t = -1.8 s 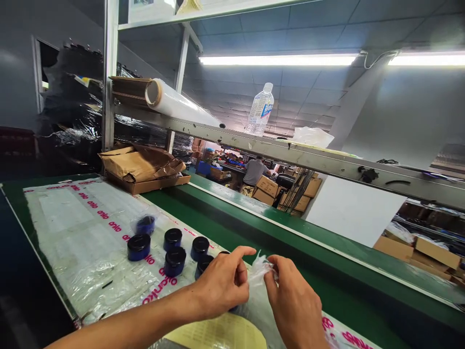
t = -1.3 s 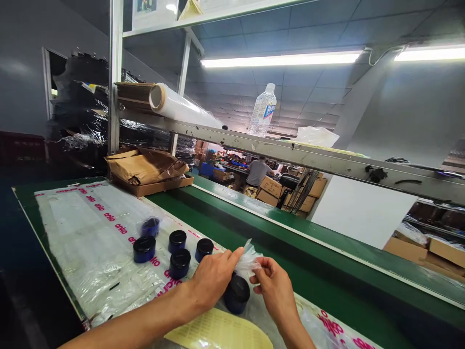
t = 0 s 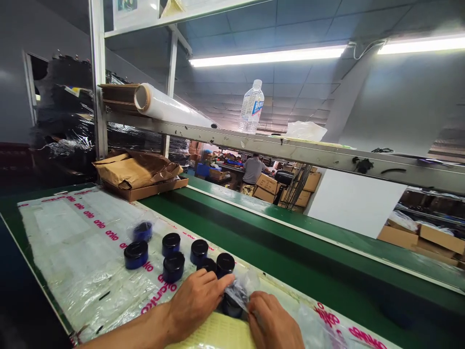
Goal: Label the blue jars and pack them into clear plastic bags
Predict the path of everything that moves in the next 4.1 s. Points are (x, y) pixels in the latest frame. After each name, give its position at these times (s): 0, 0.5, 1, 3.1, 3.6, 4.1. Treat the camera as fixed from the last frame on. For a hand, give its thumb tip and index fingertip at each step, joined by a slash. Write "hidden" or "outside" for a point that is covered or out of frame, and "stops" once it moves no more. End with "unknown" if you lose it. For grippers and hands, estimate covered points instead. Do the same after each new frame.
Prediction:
blue jar with black lid: (234, 299) (235, 297) (248, 285) hidden (188, 217) (157, 228)
clear plastic bag: (242, 288) (237, 296) (249, 281) (273, 286) (191, 213) (160, 223)
left hand: (216, 286)/(233, 278) (227, 307)/(216, 315) (229, 286)/(236, 291) (266, 295)/(270, 273) (190, 207)/(192, 201) (161, 217)/(164, 211)
right hand: (254, 311)/(247, 314) (250, 320)/(246, 324) (263, 302)/(259, 308) unknown

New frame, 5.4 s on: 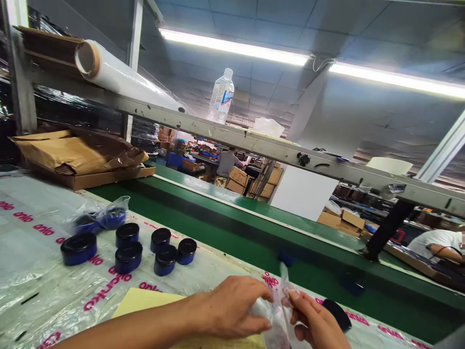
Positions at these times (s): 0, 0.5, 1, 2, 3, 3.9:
blue jar with black lid: (187, 251) (187, 251) (187, 251) (187, 251) (188, 296) (219, 285)
clear plastic bag: (280, 312) (266, 301) (240, 281) (192, 237) (201, 252) (228, 258)
left hand: (274, 334)/(278, 303) (268, 296)/(261, 268) (217, 264)/(233, 249) (174, 240)/(186, 231) (189, 264)/(205, 251) (216, 258)/(224, 246)
right hand: (286, 288)/(282, 302) (266, 271)/(271, 288) unknown

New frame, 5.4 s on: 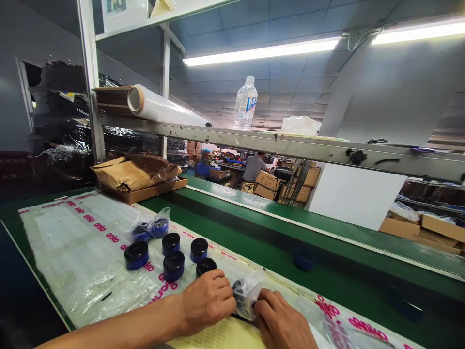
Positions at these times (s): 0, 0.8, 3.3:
blue jar with black lid: (243, 297) (252, 273) (135, 225)
clear plastic bag: (248, 293) (255, 267) (135, 220)
left hand: (233, 299)/(227, 311) (237, 271)/(246, 271) (135, 198)/(132, 196)
right hand: (266, 314)/(255, 315) (268, 278)/(269, 287) unknown

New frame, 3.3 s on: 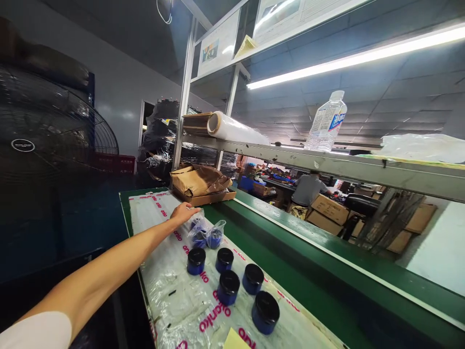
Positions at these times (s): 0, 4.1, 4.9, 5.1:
left hand: (198, 202)/(196, 199) outside/(342, 346) outside/(347, 346) outside/(345, 343)

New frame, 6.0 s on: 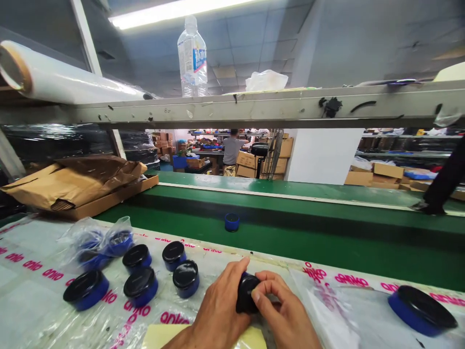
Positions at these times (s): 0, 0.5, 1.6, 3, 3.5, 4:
blue jar with black lid: (248, 293) (248, 292) (251, 292) (250, 294) (218, 273) (218, 267)
blue jar with black lid: (232, 222) (232, 222) (232, 222) (232, 222) (232, 222) (225, 209)
left hand: (242, 309)/(250, 262) (240, 309)/(250, 262) (240, 305)/(252, 264) (243, 307)/(253, 271) (224, 282)/(226, 245) (232, 210)/(228, 204)
right hand: (257, 288)/(256, 305) (258, 289)/(257, 304) (264, 287)/(256, 300) (263, 283)/(258, 282) unknown

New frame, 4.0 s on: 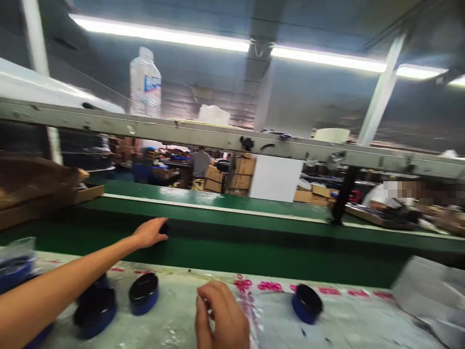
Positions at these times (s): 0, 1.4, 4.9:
blue jar with black lid: (164, 229) outside hidden
left hand: (178, 230)/(176, 223) outside (125, 309)/(127, 313)

